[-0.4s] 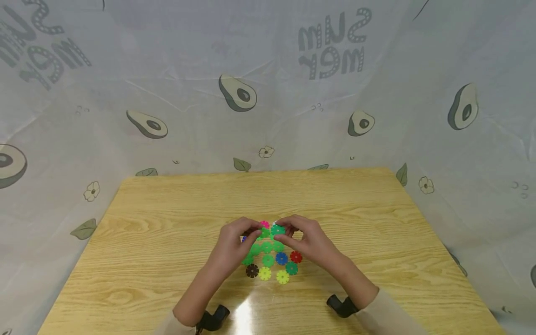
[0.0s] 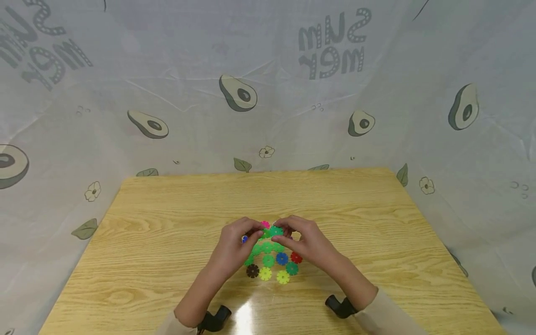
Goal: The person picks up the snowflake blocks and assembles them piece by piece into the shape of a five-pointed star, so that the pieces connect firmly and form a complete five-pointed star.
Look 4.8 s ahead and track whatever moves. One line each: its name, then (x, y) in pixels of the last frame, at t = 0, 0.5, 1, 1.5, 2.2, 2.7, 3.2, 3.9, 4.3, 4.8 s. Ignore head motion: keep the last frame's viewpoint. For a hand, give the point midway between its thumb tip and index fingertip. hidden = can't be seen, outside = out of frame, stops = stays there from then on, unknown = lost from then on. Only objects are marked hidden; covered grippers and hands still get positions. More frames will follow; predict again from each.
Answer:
light green snowflake block: (265, 234) (266, 237) (254, 224) (251, 221) (252, 221) (254, 222) (259, 225) stops
dark green snowflake block: (276, 232) (276, 236) (261, 221) (257, 216) (260, 216) (260, 216) (265, 219) stops
red snowflake block: (296, 258) (296, 258) (296, 258) (296, 258) (294, 257) (293, 234) (277, 225) (272, 224) stops
left hand: (270, 233) (271, 236) (256, 223) (252, 219) (255, 222) (256, 223) (261, 225) stops
right hand: (278, 236) (276, 238) (297, 241) (303, 255) (299, 258) (298, 238) (283, 228) (276, 228) stops

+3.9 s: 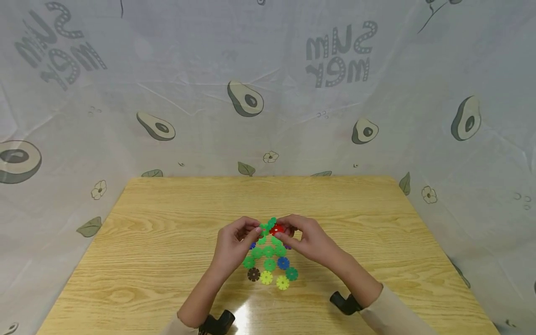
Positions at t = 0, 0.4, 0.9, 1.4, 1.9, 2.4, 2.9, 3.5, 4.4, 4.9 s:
light green snowflake block: (265, 229) (265, 230) (263, 229) (263, 231) (265, 227) (263, 228) (245, 211) (236, 210) stops
dark green snowflake block: (272, 223) (271, 223) (270, 222) (269, 224) (271, 222) (270, 222) (250, 204) (241, 204) stops
red snowflake block: (278, 229) (277, 230) (276, 228) (274, 230) (276, 226) (274, 225) (254, 210) (245, 209) stops
left hand: (267, 229) (267, 230) (265, 229) (265, 231) (267, 228) (271, 228) (254, 212) (245, 215) (243, 216) (249, 222)
right hand: (280, 232) (280, 232) (278, 231) (276, 235) (276, 231) (276, 229) (289, 237) (297, 273) (293, 277) (297, 274)

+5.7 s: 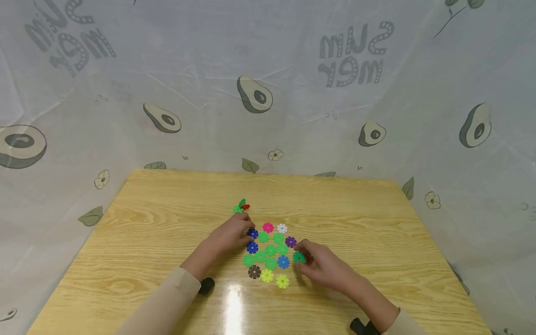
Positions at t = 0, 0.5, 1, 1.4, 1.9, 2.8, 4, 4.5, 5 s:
dark green snowflake block: (299, 257) (296, 250) (297, 248) (295, 248) (295, 239) (284, 229) (272, 217) (268, 211) (267, 207)
dark blue snowflake block: (253, 234) (252, 233) (254, 233) (254, 230) (258, 223) (271, 226) (260, 218) (257, 214) (258, 213)
left hand: (259, 235) (257, 234) (259, 233) (259, 230) (264, 222) (276, 226) (265, 218) (262, 212) (262, 211)
right hand: (300, 258) (297, 251) (297, 249) (297, 249) (295, 241) (286, 231) (292, 243) (293, 264) (288, 265)

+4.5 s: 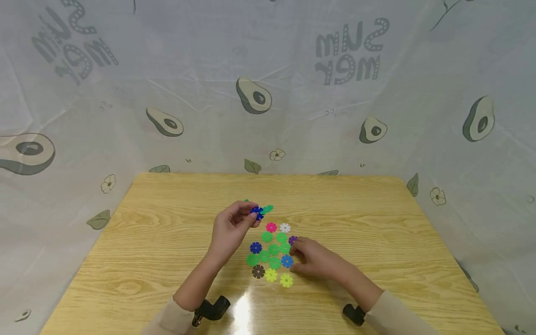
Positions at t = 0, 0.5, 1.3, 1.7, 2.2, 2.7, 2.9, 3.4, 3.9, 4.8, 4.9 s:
dark green snowflake block: (268, 209) (267, 206) (270, 205) (272, 205) (275, 210) (275, 216) (275, 215) (276, 207) (274, 210) (245, 223) (245, 223)
dark blue snowflake block: (258, 213) (258, 212) (263, 212) (267, 213) (269, 216) (267, 220) (267, 219) (266, 212) (267, 215) (239, 228) (238, 228)
light blue snowflake block: (287, 262) (287, 262) (292, 228) (287, 215) (282, 215) (281, 220) (281, 219) (280, 213) (279, 214) (248, 228) (248, 228)
left hand: (262, 212) (262, 211) (265, 211) (269, 211) (272, 214) (271, 219) (271, 218) (274, 214) (275, 215) (249, 231) (248, 231)
right hand: (295, 263) (290, 264) (293, 229) (289, 216) (283, 218) (280, 225) (280, 224) (280, 217) (279, 219) (300, 245) (300, 245)

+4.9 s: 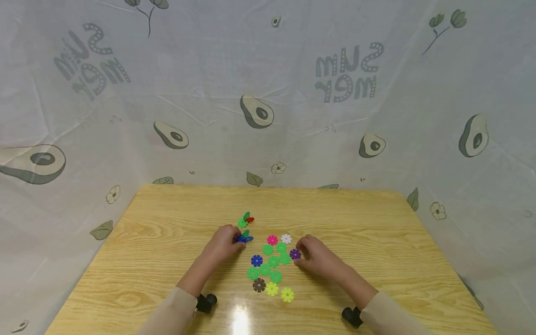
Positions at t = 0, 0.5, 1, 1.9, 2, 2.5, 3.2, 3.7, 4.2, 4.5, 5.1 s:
purple snowflake block: (295, 254) (295, 253) (295, 252) (298, 239) (297, 240) (295, 238) (290, 240) (281, 242) (282, 244) (281, 242) (270, 226)
dark blue snowflake block: (257, 261) (257, 261) (257, 261) (257, 260) (257, 260) (256, 261) (263, 244) (270, 243) (272, 244) (273, 242) (263, 231)
left hand: (249, 242) (251, 240) (251, 240) (262, 260) (263, 261) (262, 261) (269, 242) (277, 241) (278, 242) (278, 241) (268, 231)
right hand: (300, 257) (297, 255) (299, 256) (300, 243) (299, 242) (297, 240) (292, 242) (283, 244) (281, 246) (281, 244) (296, 258)

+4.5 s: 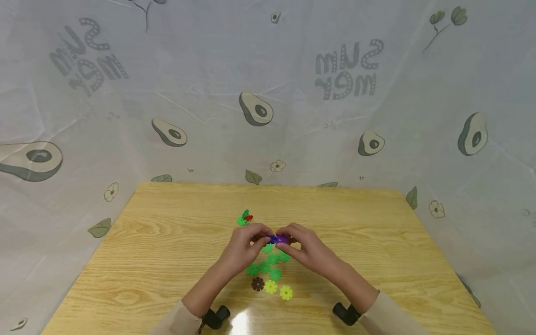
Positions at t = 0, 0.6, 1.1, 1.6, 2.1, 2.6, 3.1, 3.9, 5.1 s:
purple snowflake block: (281, 239) (271, 224) (275, 222) (274, 220) (272, 220) (271, 220) (273, 220) (272, 222) (279, 217)
dark blue snowflake block: (273, 239) (264, 229) (269, 228) (268, 228) (267, 227) (266, 226) (267, 227) (266, 228) (274, 223)
light green snowflake block: (284, 257) (284, 257) (284, 255) (285, 256) (288, 234) (281, 227) (278, 226) (277, 228) hidden
left hand: (278, 239) (267, 229) (271, 226) (271, 226) (268, 226) (268, 226) (268, 226) (269, 227) (280, 225)
right hand: (281, 242) (295, 256) (290, 258) (290, 257) (292, 236) (284, 229) (281, 229) (278, 230) (286, 226)

